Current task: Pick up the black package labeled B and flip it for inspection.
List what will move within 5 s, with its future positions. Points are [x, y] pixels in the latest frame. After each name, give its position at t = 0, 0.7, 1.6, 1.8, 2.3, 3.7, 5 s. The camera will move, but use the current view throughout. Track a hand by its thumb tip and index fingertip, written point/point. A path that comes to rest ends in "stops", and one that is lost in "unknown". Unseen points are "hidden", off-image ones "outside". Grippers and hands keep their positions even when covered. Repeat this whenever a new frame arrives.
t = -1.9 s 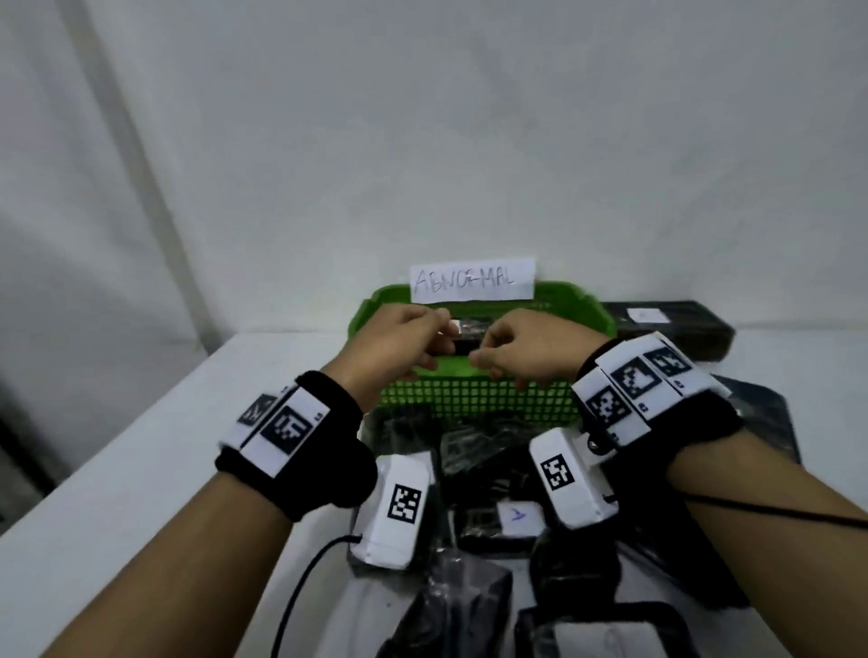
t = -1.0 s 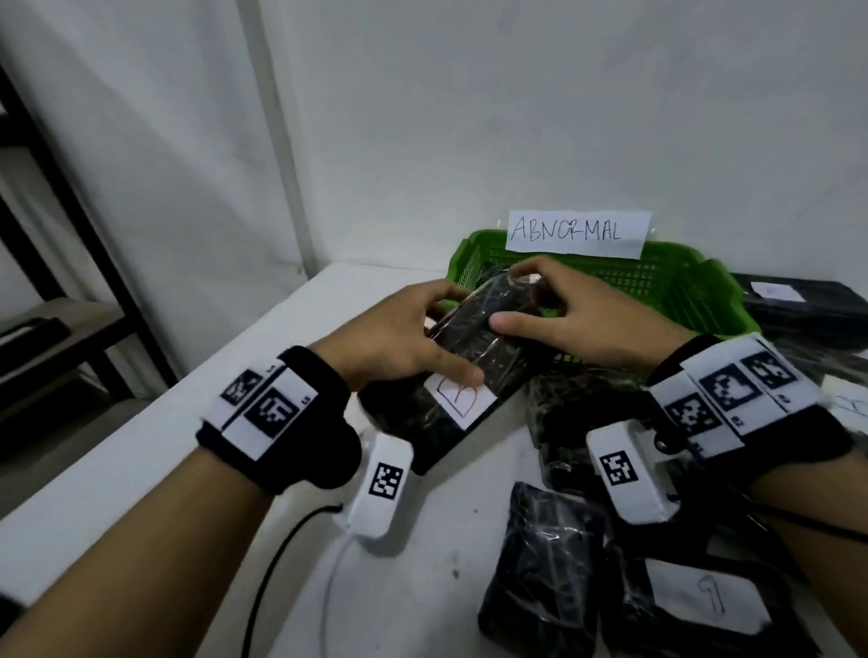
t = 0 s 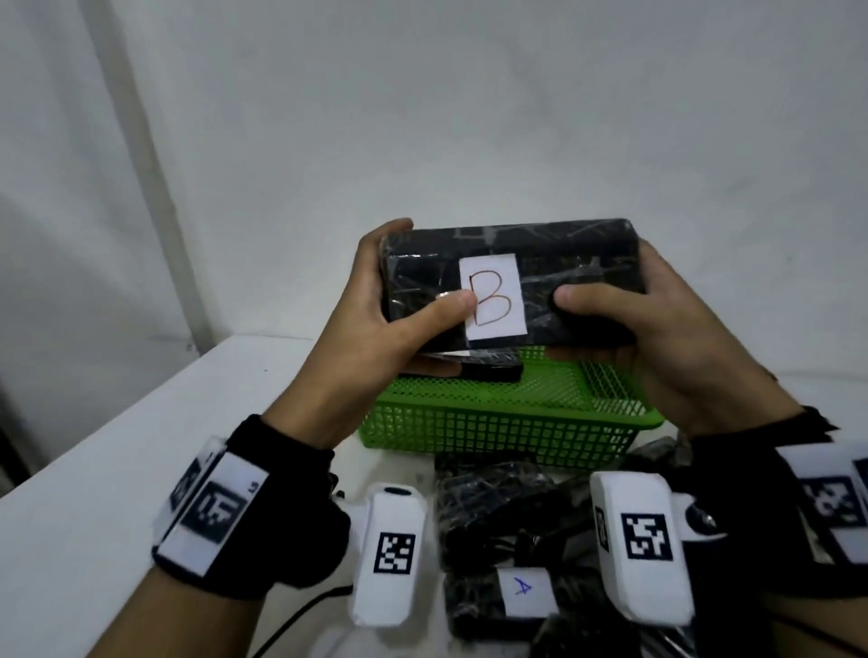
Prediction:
black box package with white B label: [510, 286] [495, 302] [503, 280] [491, 308] [499, 314] [524, 301] [482, 315]
left hand: [466, 301]/[422, 223] [432, 277]/[430, 273] [428, 289]/[418, 263] [444, 307]/[415, 250] [428, 270]/[425, 269] [444, 260]/[431, 234] [462, 310]/[469, 275]
right hand: [566, 297]/[564, 245] [529, 304]/[559, 253] [556, 266]/[603, 210] [539, 314]/[548, 266] [535, 322]/[570, 248] [581, 299]/[601, 204] [448, 392]/[493, 232]

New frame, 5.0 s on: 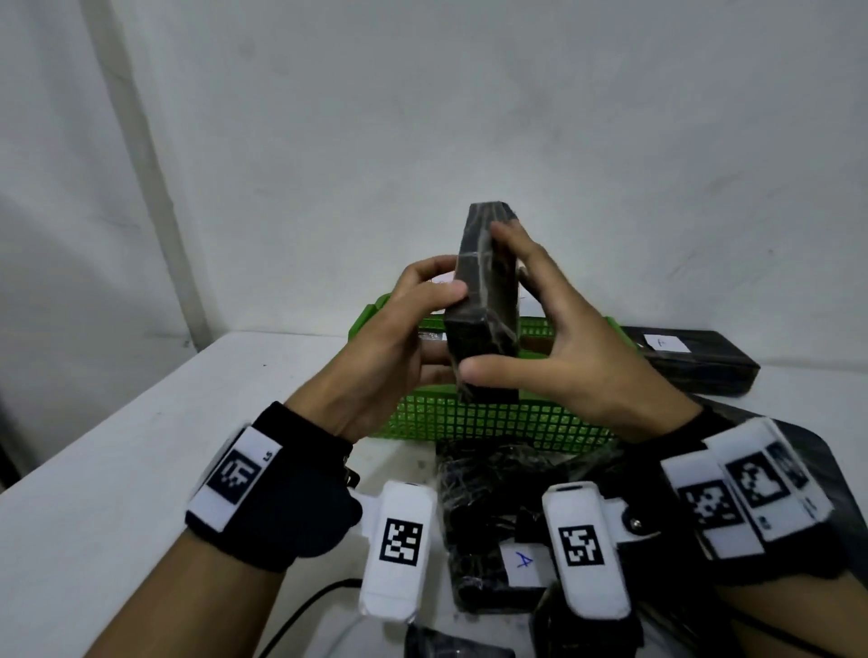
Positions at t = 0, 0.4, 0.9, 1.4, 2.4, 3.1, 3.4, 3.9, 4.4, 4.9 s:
black box package with white B label: [484, 298] [521, 296] [521, 280] [522, 281] [536, 300] [496, 300] [481, 266] [694, 261] [774, 371] [687, 389]
left hand: [466, 293]/[470, 263] [498, 381]/[500, 260] [497, 370]/[502, 226] [516, 360]/[494, 213] [527, 383]/[516, 270] [488, 359]/[474, 231] [524, 358]/[486, 266] [729, 302]/[682, 273] [726, 285]/[710, 294] [706, 298]/[692, 312]
right hand: [454, 370]/[494, 221] [502, 285]/[517, 244] [580, 218]/[513, 229] [515, 286]/[527, 231] [539, 286]/[537, 213] [503, 292]/[484, 229] [567, 247]/[538, 194] [771, 344]/[749, 258] [832, 400]/[801, 346] [737, 426]/[705, 380]

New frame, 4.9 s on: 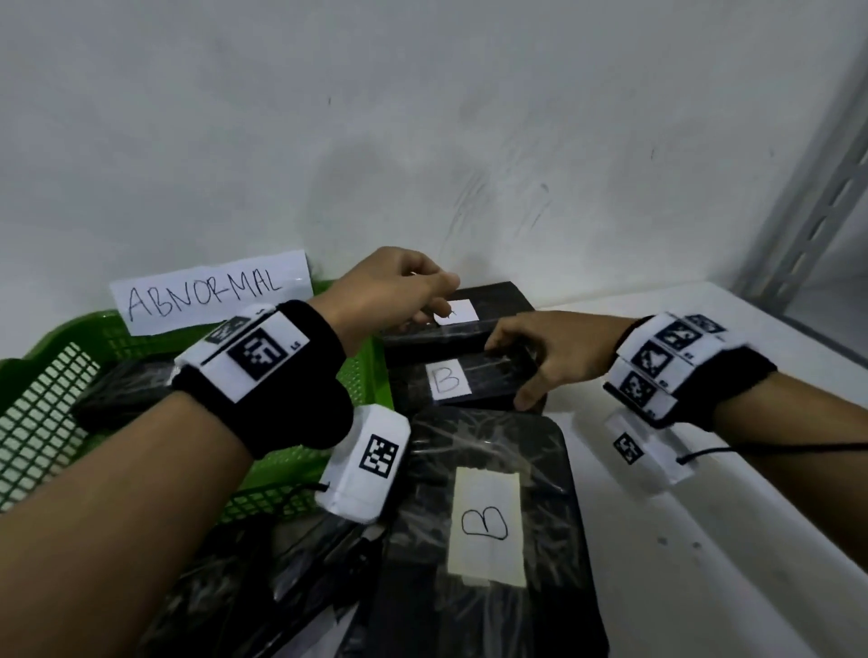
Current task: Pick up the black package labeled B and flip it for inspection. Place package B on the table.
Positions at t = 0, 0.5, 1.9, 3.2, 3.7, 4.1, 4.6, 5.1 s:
black box package with white B label: [464, 379] [397, 517] stops
large flat black package with cream B label: [486, 536] [486, 536] outside hidden hidden hidden hidden hidden
small black package with red A and barcode label: hidden hidden hidden outside outside [66, 481] [102, 394] [127, 442]
left hand: [456, 274]/[450, 289] [447, 271]/[445, 287] outside outside outside outside outside/[35, 361] [12, 475]/[21, 397]
right hand: [513, 413]/[486, 358] [483, 358]/[494, 334] [146, 643]/outside outside outside/[28, 599] [32, 480]/[142, 421] [82, 449]/[134, 351] [112, 459]/[87, 390]

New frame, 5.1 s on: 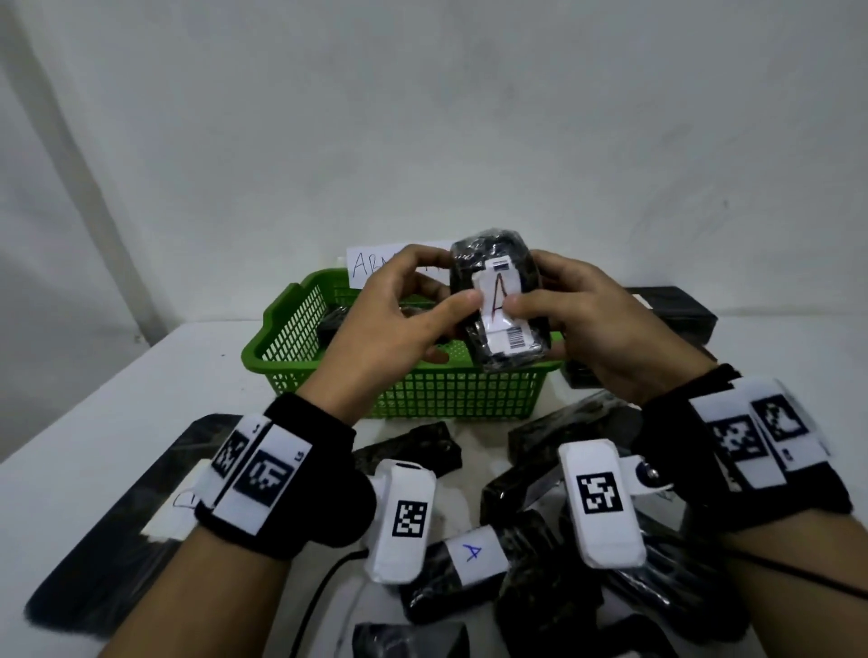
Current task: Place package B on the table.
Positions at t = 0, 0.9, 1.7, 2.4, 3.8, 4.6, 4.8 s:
small black package with red A and barcode label: [499, 300] [486, 292] [478, 275] [490, 282] [494, 288] [485, 305] [483, 304]
left hand: [476, 291]/[462, 260] [463, 290]/[456, 259] [464, 295]/[456, 262] [461, 306]/[457, 262] [475, 320]/[464, 257] [461, 267]/[496, 309] [482, 317]/[473, 290]
right hand: [498, 304]/[483, 266] [493, 280]/[499, 262] [494, 277]/[513, 260] [496, 283]/[518, 265] [486, 295]/[476, 274] [469, 355]/[483, 249] [499, 270]/[530, 217]

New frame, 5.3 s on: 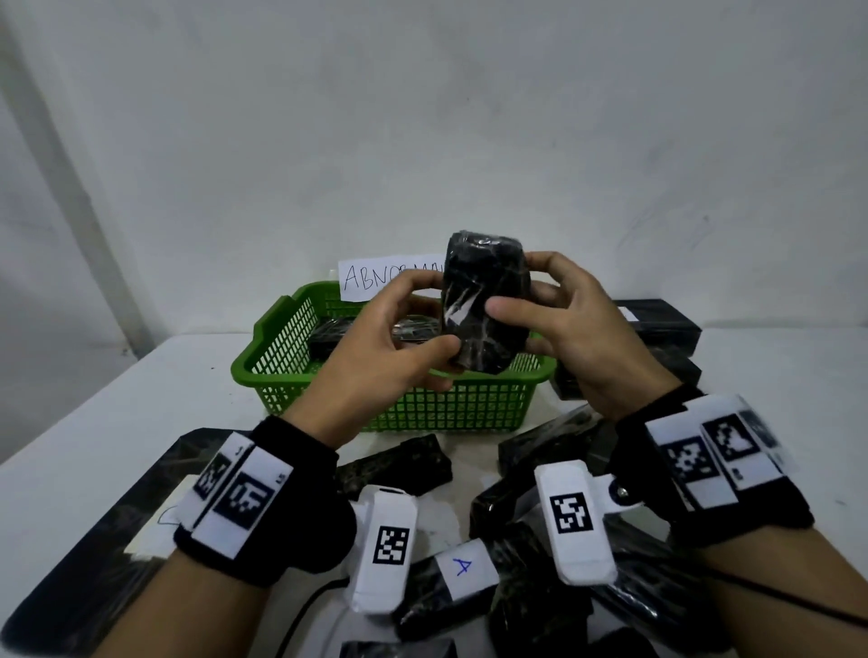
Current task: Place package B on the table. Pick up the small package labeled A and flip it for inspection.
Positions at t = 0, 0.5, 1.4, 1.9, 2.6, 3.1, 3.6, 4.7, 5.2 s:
small black package with red A and barcode label: [484, 301] [473, 320] [502, 304] [478, 277] [436, 273] [443, 312] [484, 319] [501, 351] [501, 351]
small black package with blue A on cream label: [396, 467] [396, 467] [396, 467] [396, 467] [396, 467] [396, 467] [396, 467] [400, 469] [460, 343]
left hand: [455, 338]/[455, 283] [446, 331]/[441, 310] [494, 353]/[469, 292] [467, 318]/[443, 263] [352, 207]/[353, 211] [353, 255]/[324, 272] [400, 261]/[377, 275] [377, 505]/[380, 447] [421, 302]/[436, 320]
right hand: [483, 295]/[497, 265] [494, 327]/[463, 277] [490, 315]/[489, 286] [492, 294]/[535, 232] [447, 329]/[453, 268] [453, 350]/[447, 309] [483, 346]/[492, 301] [439, 458]/[449, 429] [468, 315]/[473, 333]

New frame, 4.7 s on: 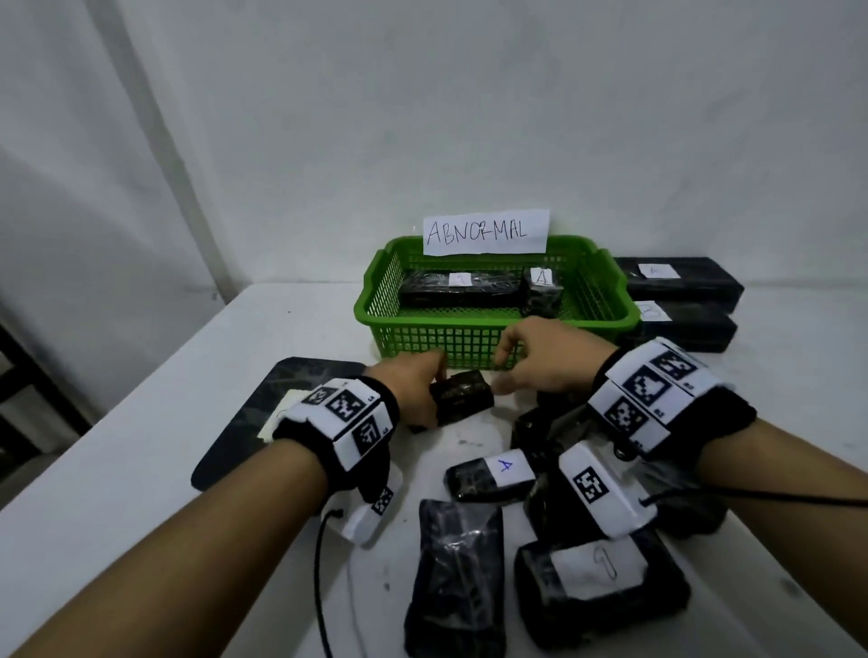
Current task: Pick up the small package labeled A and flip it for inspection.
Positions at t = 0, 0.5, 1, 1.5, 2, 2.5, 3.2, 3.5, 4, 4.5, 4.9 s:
small black package with blue A on cream label: [454, 397] [512, 294] [522, 259] [529, 265] [516, 265] [534, 275] [532, 277] [536, 264] [535, 279] [543, 284] [563, 250]
left hand: [436, 424]/[438, 380] [483, 259]/[492, 275] [500, 251]/[502, 239] [510, 264]/[508, 255] [504, 263]/[502, 242] [524, 280]/[523, 255] [518, 278]/[516, 249] [508, 255]/[516, 253] [519, 269]/[518, 256] [524, 277]/[523, 266] [510, 229]/[533, 237]
right hand: [489, 389]/[497, 367] [522, 270]/[524, 286] [525, 257]/[535, 247] [527, 264]/[543, 253] [526, 268]/[534, 239] [540, 283]/[551, 245] [539, 272]/[541, 262] [543, 269]/[544, 241] [549, 273]/[556, 252] [549, 281]/[543, 264] [583, 239]/[586, 212]

